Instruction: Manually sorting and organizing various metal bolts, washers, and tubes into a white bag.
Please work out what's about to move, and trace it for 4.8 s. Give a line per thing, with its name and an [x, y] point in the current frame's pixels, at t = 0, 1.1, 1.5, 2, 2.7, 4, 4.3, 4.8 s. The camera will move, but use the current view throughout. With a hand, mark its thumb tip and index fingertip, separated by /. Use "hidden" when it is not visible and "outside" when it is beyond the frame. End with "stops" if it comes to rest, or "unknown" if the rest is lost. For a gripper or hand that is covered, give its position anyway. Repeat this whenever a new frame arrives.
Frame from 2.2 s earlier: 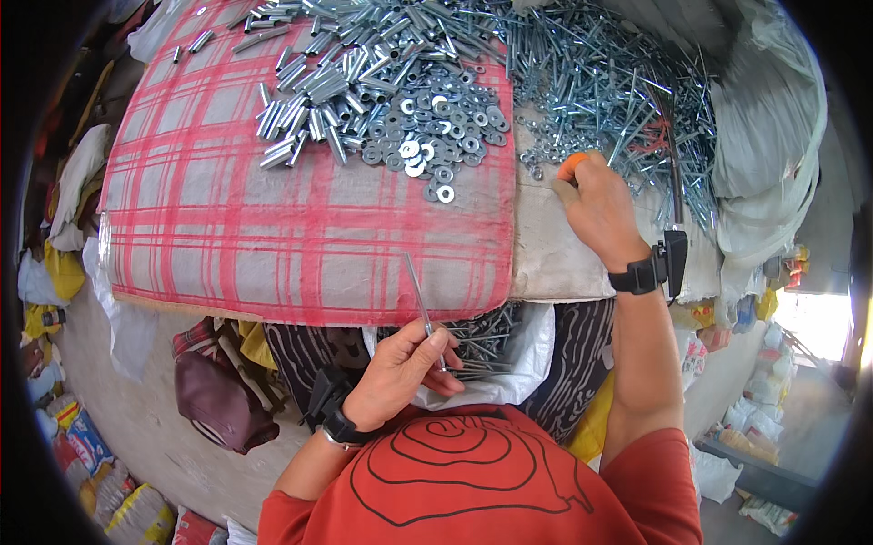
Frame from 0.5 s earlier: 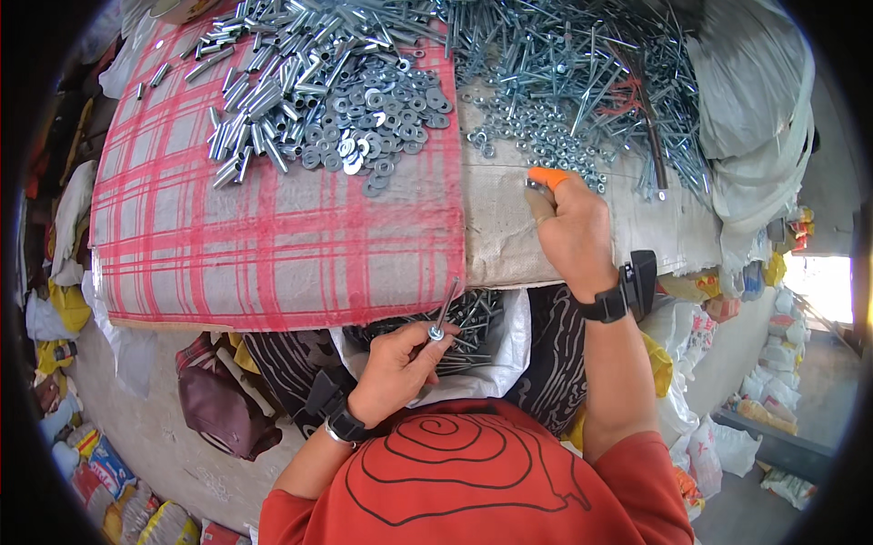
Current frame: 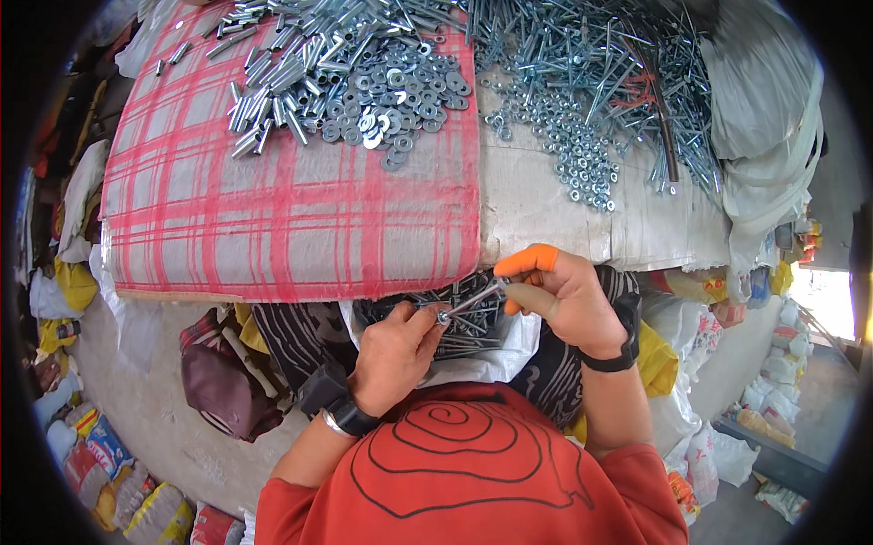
long steel bolt: [471, 300] [421, 299] [463, 280] hidden hidden hidden hidden hidden
long steel bolt: hidden hidden hidden hidden [654, 165] [490, 236] [477, 248] [430, 303]
handful of short metal tubes: hidden hidden hidden hidden hidden [294, 177] [276, 171] [361, 250]
small hex nut: [502, 282] [462, 300] [450, 306] hidden hidden hidden hidden hidden
left hand: [436, 320]/[437, 310] [424, 327]/[416, 331] [425, 324]/[420, 325] [419, 337]/[419, 321] [278, 145]/[257, 136] [308, 175]/[290, 168] [275, 185]/[263, 170] [346, 266]/[374, 263]
right hand: [508, 294]/[497, 271] [472, 370]/[427, 305] [500, 322]/[438, 293] [620, 139]/[619, 117] [648, 174]/[652, 152] [520, 257]/[519, 244] [494, 266]/[505, 257] [466, 335]/[458, 302]

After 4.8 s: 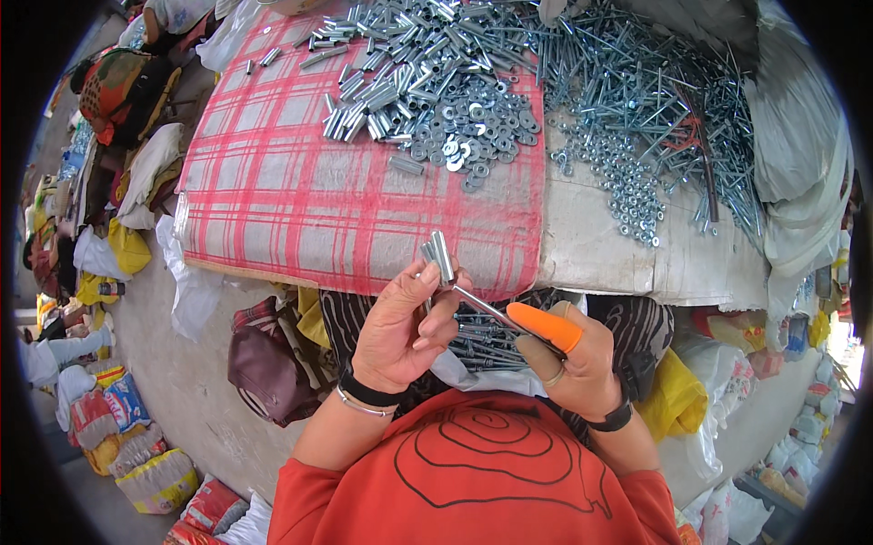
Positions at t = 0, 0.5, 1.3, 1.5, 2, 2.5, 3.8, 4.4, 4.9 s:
long steel bolt: [491, 311] [497, 315] [516, 335] [497, 317] [459, 287] [453, 290] [471, 308] [491, 315] [490, 320]
handful of short metal tubes: [438, 256] [451, 270] [438, 293] [435, 298] [472, 321] [450, 319] [457, 332] [473, 339] [475, 339]
flat steel washer: hidden hidden hidden hidden hidden hidden [500, 283] [487, 327] [485, 331]
left hand: [422, 268]/[447, 269] [443, 280]/[456, 276] [465, 337]/[479, 321] [459, 318]/[465, 301] [495, 316]/[509, 318] [470, 318]/[478, 323] [479, 333]/[487, 319] [495, 341]/[506, 331] [494, 341]/[503, 331]
right hand: [518, 344]/[515, 311] [515, 347]/[516, 319] [545, 355]/[527, 320] [523, 353]/[506, 316] [486, 310]/[495, 255] [565, 186]/[569, 176] [507, 302]/[505, 276] [628, 255]/[638, 244] [620, 256]/[633, 240]

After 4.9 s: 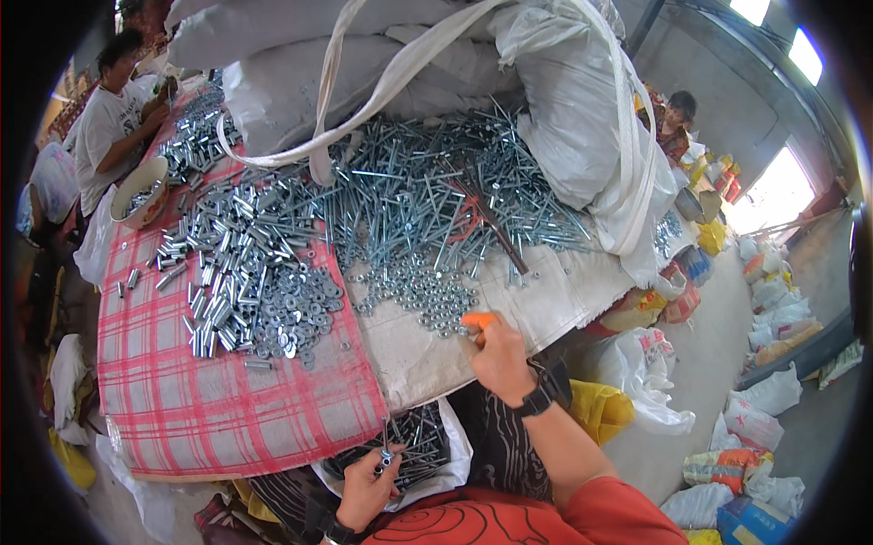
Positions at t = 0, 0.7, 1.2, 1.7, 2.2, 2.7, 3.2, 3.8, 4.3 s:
long steel bolt: [385, 447] [393, 450] [380, 440] [381, 415] [422, 431] [324, 407] hidden hidden hidden
long steel bolt: hidden hidden hidden hidden hidden hidden hidden [406, 416] [388, 447]
handful of short metal tubes: [382, 466] [375, 471] [369, 475] [376, 467] [408, 484] [334, 457] [346, 466] [361, 475] [322, 481]
flat steel washer: [386, 456] hidden hidden hidden hidden [337, 431] hidden hidden hidden
left hand: [397, 461]/[401, 450] [375, 469]/[374, 453] [388, 464]/[385, 465] [393, 458]/[388, 459] [404, 472]/[395, 464] [356, 445]/[353, 450] [374, 473]/[370, 457] [379, 474]/[380, 447] [354, 472]/[355, 453]
right hand: [458, 346]/[462, 327] [414, 445]/[408, 431] [375, 448]/[374, 437] [372, 440]/[378, 427] [373, 457]/[354, 425] [391, 461]/[359, 432] [464, 261]/[461, 250] [440, 390]/[424, 377] [421, 433]/[405, 416]

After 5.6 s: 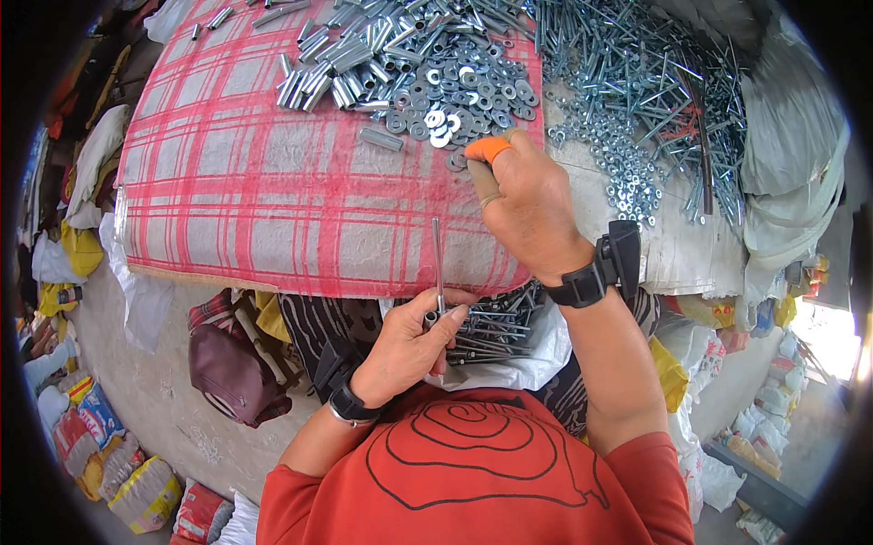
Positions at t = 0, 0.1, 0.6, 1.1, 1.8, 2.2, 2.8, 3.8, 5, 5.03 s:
long steel bolt: [439, 279] [440, 280] [464, 280] [498, 300] [494, 305] [509, 322] [456, 300] hidden hidden hidden
handful of short metal tubes: [431, 319] [431, 319] [446, 326] [457, 334] [469, 335] [464, 345] [420, 336] hidden [443, 330] [442, 331]
flat steel washer: hidden [459, 155] [476, 233] [473, 317] [482, 321] [480, 333] [454, 305] hidden hidden hidden
left hand: [461, 311]/[471, 304] [461, 311]/[472, 304] [474, 321]/[481, 310] [475, 328]/[478, 308] [493, 333]/[502, 316] [472, 340]/[481, 316] [468, 341]/[462, 347] [448, 329]/[446, 317] [422, 302]/[476, 297] [420, 301]/[475, 295]
right hand: [480, 172]/[479, 159] [486, 176]/[484, 172] [495, 244]/[490, 223] [534, 284]/[531, 268] [602, 229]/[612, 220] [550, 319]/[551, 296] [513, 374]/[488, 324] [652, 157]/[647, 141] [556, 391]/[567, 375] [553, 392]/[565, 377]

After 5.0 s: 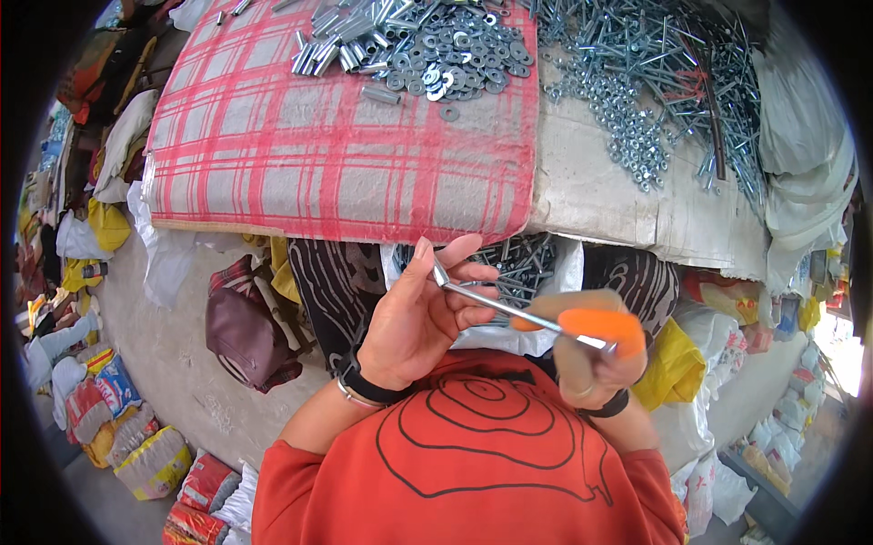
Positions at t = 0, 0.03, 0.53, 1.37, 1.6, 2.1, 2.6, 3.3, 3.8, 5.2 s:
long steel bolt: [525, 316] [519, 321] [469, 275] [422, 239] [433, 229] [463, 236] [488, 237] [490, 256] [453, 251] hidden
handful of short metal tubes: [439, 274] [438, 274] [407, 241] [433, 271] [436, 255] hidden hidden hidden hidden hidden
flat steel washer: [449, 112] [449, 112] [449, 112] [449, 112] [451, 113] [471, 173] [487, 240] [484, 270] [457, 268] hidden
left hand: [418, 243]/[475, 244] [416, 242]/[473, 241] [379, 227]/[438, 221] [443, 271]/[452, 235] [449, 258]/[466, 242] [464, 273]/[477, 258] [473, 283]/[481, 252] [488, 287]/[502, 270] [465, 280]/[474, 264] [483, 308]/[485, 298]
right hand: [549, 337]/[558, 316] [545, 338]/[556, 317] [494, 327]/[506, 284] [558, 112]/[557, 102] [481, 135]/[478, 128] [488, 197]/[482, 178] [524, 236]/[524, 210] [628, 180]/[629, 164] [589, 180]/[591, 173] [475, 281]/[471, 238]

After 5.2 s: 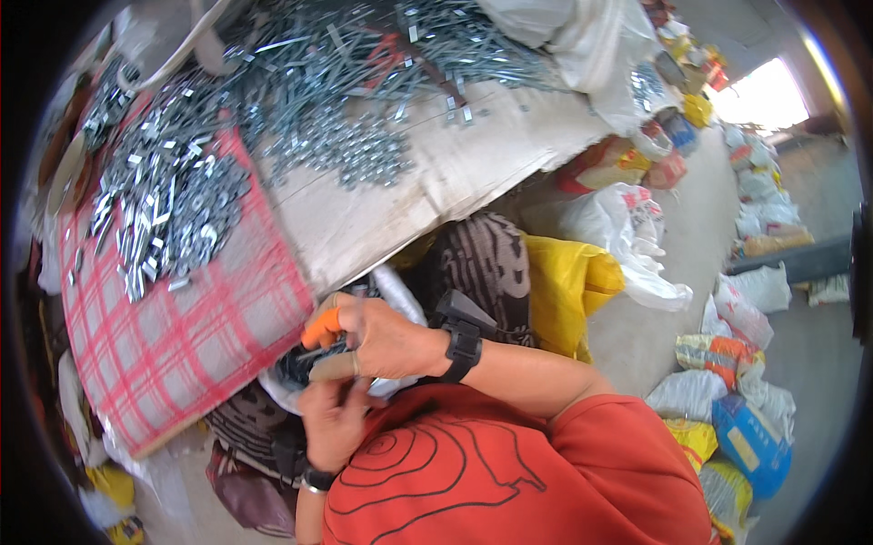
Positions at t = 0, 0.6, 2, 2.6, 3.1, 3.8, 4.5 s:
white woven bag of bolts: [341, 347] [341, 347] [348, 356] [344, 358] [348, 352] [351, 352] outside
left hand: [356, 375]/[354, 365] [345, 382]/[343, 379] [310, 375]/[282, 361] [298, 366]/[284, 353] [287, 360]/[280, 346] [292, 384]/[282, 358] unknown
right hand: [325, 363]/[308, 332] [371, 344]/[355, 333] [406, 292]/[407, 255] [408, 295]/[405, 270] [383, 311]/[384, 297] [401, 287]/[394, 281] [543, 283]/[544, 267]

